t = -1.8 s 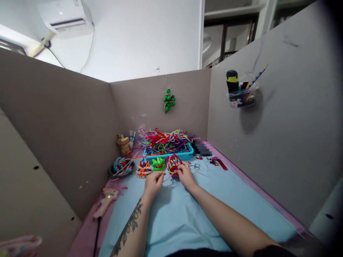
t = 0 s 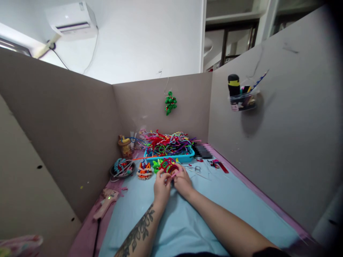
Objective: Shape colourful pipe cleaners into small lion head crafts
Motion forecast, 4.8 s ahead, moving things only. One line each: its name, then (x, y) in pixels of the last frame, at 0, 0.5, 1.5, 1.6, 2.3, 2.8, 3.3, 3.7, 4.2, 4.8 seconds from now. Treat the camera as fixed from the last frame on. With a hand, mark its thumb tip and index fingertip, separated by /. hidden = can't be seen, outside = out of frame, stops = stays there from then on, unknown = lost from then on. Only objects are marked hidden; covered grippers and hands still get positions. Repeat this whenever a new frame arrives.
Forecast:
pink pipe cleaner: (171, 177) (187, 196) (190, 187) (190, 186) (192, 181) (190, 180) (192, 184) (187, 196) (189, 202) (187, 208)
left hand: (170, 177)/(172, 177) (186, 202)/(191, 205) (168, 177)/(169, 176) (168, 177)/(170, 177) (172, 179)/(174, 177) (173, 178)/(173, 178) (169, 175)/(168, 175) (166, 175)/(166, 174) (168, 176)/(168, 177) (170, 173)/(167, 174)
right hand: (174, 176)/(170, 175) (176, 174)/(175, 175) (173, 177)/(172, 179) (173, 177)/(172, 179) (174, 175)/(173, 177) (174, 175)/(173, 175) (176, 173)/(171, 173) (170, 187)/(163, 190) (174, 174)/(174, 168) (174, 175)/(172, 175)

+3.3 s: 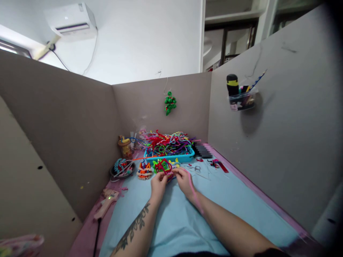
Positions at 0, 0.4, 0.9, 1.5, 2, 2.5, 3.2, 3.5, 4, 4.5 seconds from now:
red pipe cleaner lion head frame: (165, 168) (165, 167) (168, 168) (169, 167) (171, 167) (170, 170) (170, 169) (171, 168) (175, 166) (171, 169)
pink pipe cleaner: (192, 184) (188, 196) (189, 202) (188, 208) (185, 211) (183, 213) (181, 213) (183, 211) (159, 186) (159, 213)
left hand: (169, 175)/(168, 175) (166, 175)/(166, 174) (168, 176)/(168, 177) (170, 173)/(167, 174) (171, 175)/(170, 175) (168, 179)/(169, 182) (169, 180)/(169, 180) (169, 175)/(169, 177) (163, 176)/(163, 170) (169, 177)/(170, 175)
right hand: (176, 173)/(171, 172) (170, 187)/(163, 190) (174, 174)/(174, 168) (174, 175)/(172, 175) (173, 174)/(173, 175) unknown

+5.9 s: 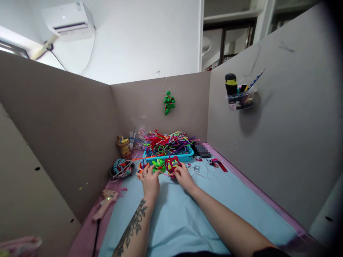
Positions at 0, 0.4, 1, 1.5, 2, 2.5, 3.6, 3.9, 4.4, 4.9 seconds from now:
red pipe cleaner lion head frame: (173, 167) (171, 168) (170, 169) (170, 171) (169, 171) (170, 170) (169, 168) (169, 169) (168, 169) (166, 170)
pink pipe cleaner: (155, 173) (149, 186) (153, 173) (151, 175) (145, 187) (146, 188) (141, 186) stops
left hand: (159, 175)/(163, 173) (167, 177)/(168, 175) (164, 175)/(166, 174) (168, 179)/(168, 183) (167, 179)/(169, 182) (167, 178)/(169, 182) (165, 174)/(164, 179) (166, 175)/(164, 178) (164, 175)/(162, 180) (164, 178)/(164, 181)

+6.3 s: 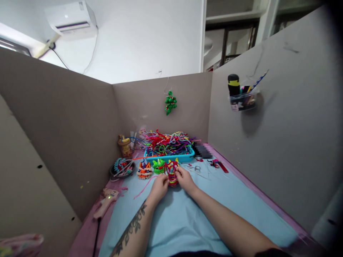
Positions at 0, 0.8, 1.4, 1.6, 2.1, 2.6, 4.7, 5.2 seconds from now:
red pipe cleaner lion head frame: (172, 173) (169, 169) (169, 169) (168, 169) (169, 169) (170, 169) (177, 168) (175, 170)
pink pipe cleaner: (146, 186) (146, 186) (144, 185) (145, 186) (145, 186) (146, 188) (170, 177) (166, 176)
left hand: (167, 181)/(169, 184) (165, 177)/(166, 179) (167, 177)/(168, 179) (167, 177)/(168, 179) (167, 177)/(167, 179) (168, 178)/(169, 179) (168, 179)/(171, 174) (164, 176)/(166, 177)
right hand: (176, 172)/(174, 175) (169, 178)/(169, 177) (170, 177)/(172, 176) (170, 178)/(172, 175) (170, 177)/(173, 176) (172, 177)/(173, 176) (174, 178)/(178, 179) (172, 181)/(170, 174)

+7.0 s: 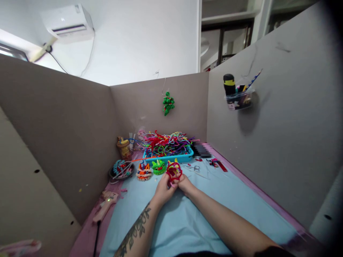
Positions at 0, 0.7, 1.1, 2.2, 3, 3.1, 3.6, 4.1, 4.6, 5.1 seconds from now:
pink pipe cleaner: (171, 182) (172, 179) (174, 179) (172, 179) (172, 178) (169, 183) (172, 177) (170, 181) (174, 183) (179, 187)
left hand: (176, 184)/(175, 180) (170, 180)/(172, 180) (178, 189)/(183, 188) (168, 176)/(168, 177) (170, 178)/(171, 180) (167, 176)/(168, 180) (167, 176)/(168, 180) (165, 175)/(164, 172) (167, 176)/(169, 176) (168, 179)/(171, 181)
right hand: (170, 180)/(170, 180) (168, 180)/(169, 177) (171, 180)/(175, 179) (172, 182)/(172, 178) (171, 184)/(172, 183) (171, 184)/(172, 180) (173, 172)/(172, 174) (175, 188)/(175, 188) (173, 174)/(171, 167) (175, 173)/(172, 176)

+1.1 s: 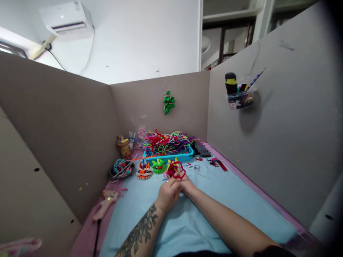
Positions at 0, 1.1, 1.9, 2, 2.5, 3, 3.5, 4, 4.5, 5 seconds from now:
red pipe cleaner lion head frame: (176, 171) (177, 171) (173, 170) (169, 172) (169, 174) stops
pink pipe cleaner: (175, 178) (172, 178) (172, 177) (169, 182) (172, 177) (170, 180) (175, 182) (179, 186) (173, 181) (170, 179)
left hand: (179, 188)/(183, 187) (168, 176)/(169, 176) (170, 178)/(171, 179) (167, 176)/(168, 179) (167, 175)/(168, 179) (165, 175)/(164, 171) (167, 176)/(169, 175) (169, 178)/(171, 180) (170, 176)/(169, 178) (166, 173)/(164, 173)
right hand: (171, 179)/(175, 179) (172, 181)/(172, 177) (171, 184)/(172, 182) (171, 183)/(172, 179) (174, 171)/(173, 173) (176, 187)/(176, 187) (173, 173)/(171, 166) (175, 172)/(173, 175) (175, 173)/(172, 171) (174, 178)/(175, 182)

